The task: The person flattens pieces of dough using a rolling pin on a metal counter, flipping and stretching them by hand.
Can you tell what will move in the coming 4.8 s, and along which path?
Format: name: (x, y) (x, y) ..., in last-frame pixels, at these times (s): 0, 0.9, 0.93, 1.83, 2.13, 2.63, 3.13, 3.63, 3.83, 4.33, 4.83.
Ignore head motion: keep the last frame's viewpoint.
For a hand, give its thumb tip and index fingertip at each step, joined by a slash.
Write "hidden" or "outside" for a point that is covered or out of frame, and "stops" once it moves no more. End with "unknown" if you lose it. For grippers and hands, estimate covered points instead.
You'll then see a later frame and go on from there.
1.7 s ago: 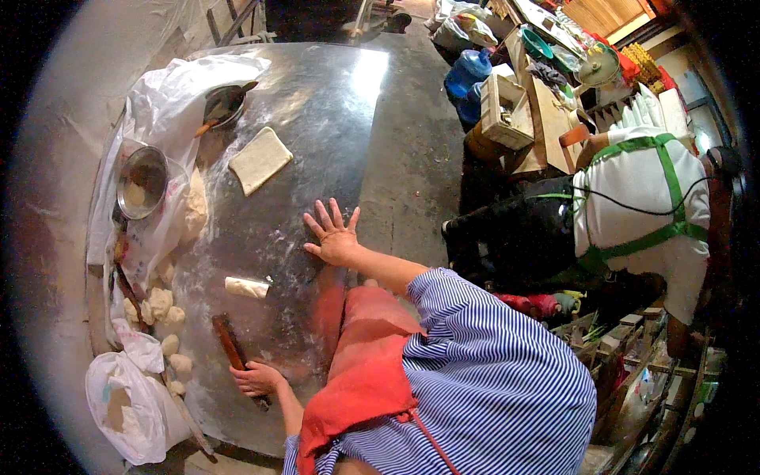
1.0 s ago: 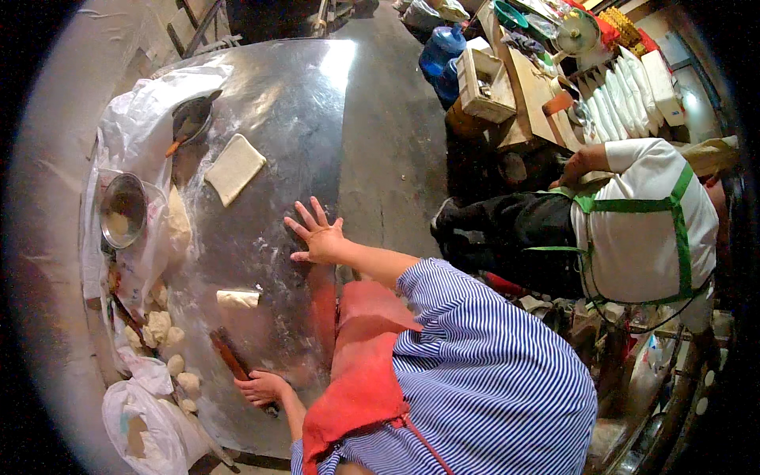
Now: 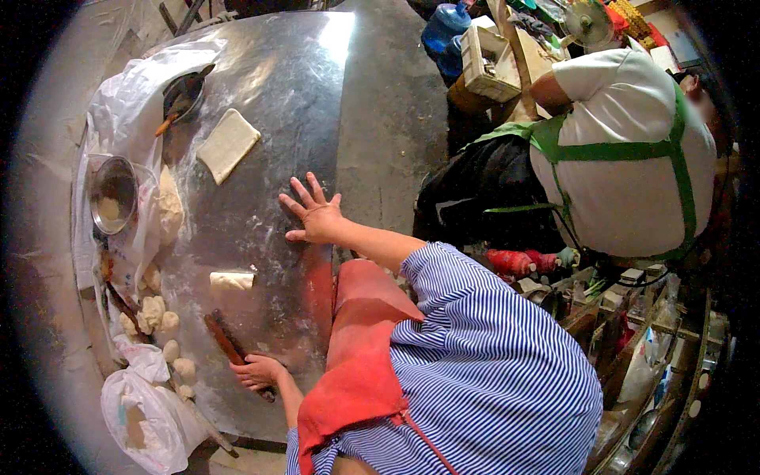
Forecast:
dark wooden rolling pin: (237, 359) (239, 358) (238, 357) (237, 358) (239, 360) (239, 359) (243, 358) (250, 357) (251, 354) (239, 338) (266, 296)
small folded dough piece: (232, 280) (232, 280) (232, 280) (232, 280) (232, 280) (232, 280) (232, 280) (233, 276) (238, 281) (244, 279) (250, 277)
left hand: (245, 359)/(230, 365) (245, 359)/(231, 365) (245, 359)/(231, 365) (244, 359)/(230, 365) (245, 360)/(231, 366) (245, 360)/(231, 366) (247, 360)/(234, 366) (257, 356)/(241, 362) (260, 356)/(244, 362) (250, 340)/(235, 343) (260, 297)/(256, 305)

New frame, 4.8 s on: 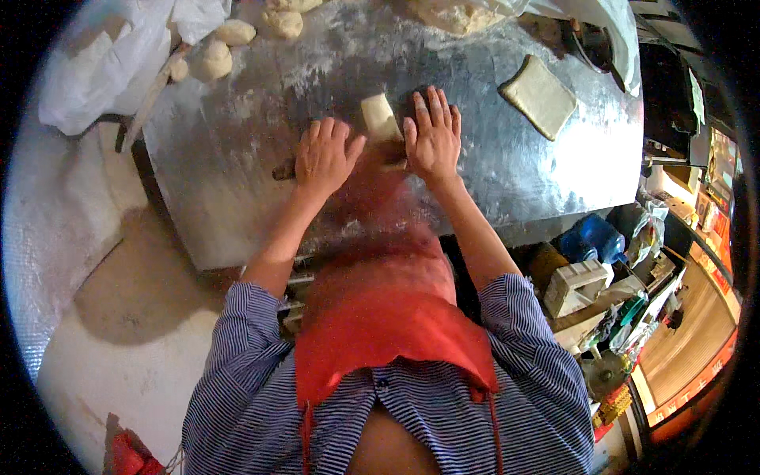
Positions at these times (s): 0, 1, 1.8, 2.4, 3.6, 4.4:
dark wooden rolling pin: (368, 158) (356, 103) (376, 101) (340, 123) (325, 123) (320, 174)
small folded dough piece: (384, 131) (384, 131) (396, 114) (377, 128) (354, 114) (363, 129)
left hand: (363, 149)/(349, 142) (357, 100)/(345, 80) (383, 113)/(367, 103) (337, 133)/(335, 103) (334, 132)/(330, 100) (310, 180)/(315, 161)
right hand: (411, 125)/(420, 100) (395, 55)/(415, 38) (399, 116)/(410, 113) (378, 75)/(402, 47) (354, 123)/(368, 105) (461, 166)/(488, 155)

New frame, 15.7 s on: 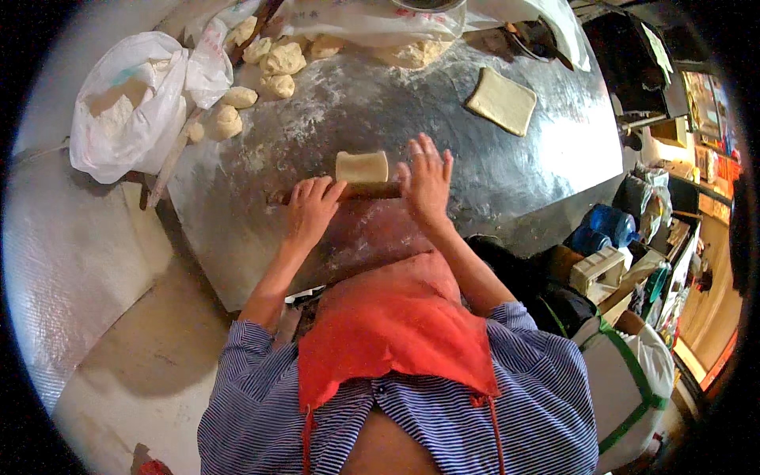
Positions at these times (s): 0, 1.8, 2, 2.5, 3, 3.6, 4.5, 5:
dark wooden rolling pin: (347, 192) (344, 151) (342, 152) (288, 142) (285, 154) (291, 153) (309, 160) (308, 170)
left hand: (337, 202)/(341, 180) (338, 165)/(334, 147) (337, 165)/(333, 145) (296, 146)/(284, 133) (297, 155)/(279, 146) (300, 161)/(286, 156) (318, 169)/(300, 162) (317, 176)/(303, 160)

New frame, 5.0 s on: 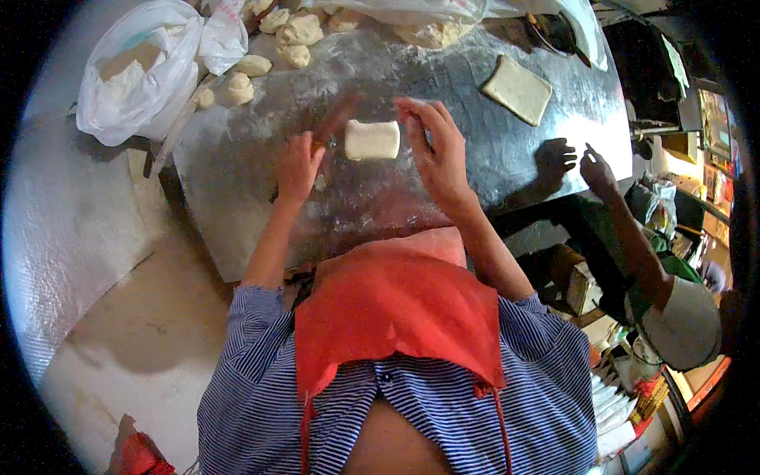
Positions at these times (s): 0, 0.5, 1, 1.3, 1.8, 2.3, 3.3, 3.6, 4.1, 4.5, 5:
dark wooden rolling pin: (315, 145) (363, 147) (357, 141) (350, 167) (365, 139) (362, 115) (381, 226) (369, 147) (366, 124) (364, 116) (362, 135)
left hand: (323, 151)/(311, 135) (355, 134)/(339, 108) (360, 130)/(346, 102) (350, 176)/(343, 148) (362, 127)/(355, 103) (356, 82)/(346, 71) (374, 229)/(379, 212) (362, 149)/(357, 125) (358, 100)/(345, 73) (358, 92)/(342, 65) (363, 140)/(353, 116)
right hand: (406, 123)/(398, 103) (390, 116)/(404, 92) (375, 127)/(384, 101) (372, 134)/(387, 134) (395, 110)/(415, 88) (395, 68)/(415, 48) (389, 130)/(394, 130) (398, 128)/(419, 104) (399, 79)/(422, 58) (395, 70)/(415, 50) (397, 100)/(414, 77)

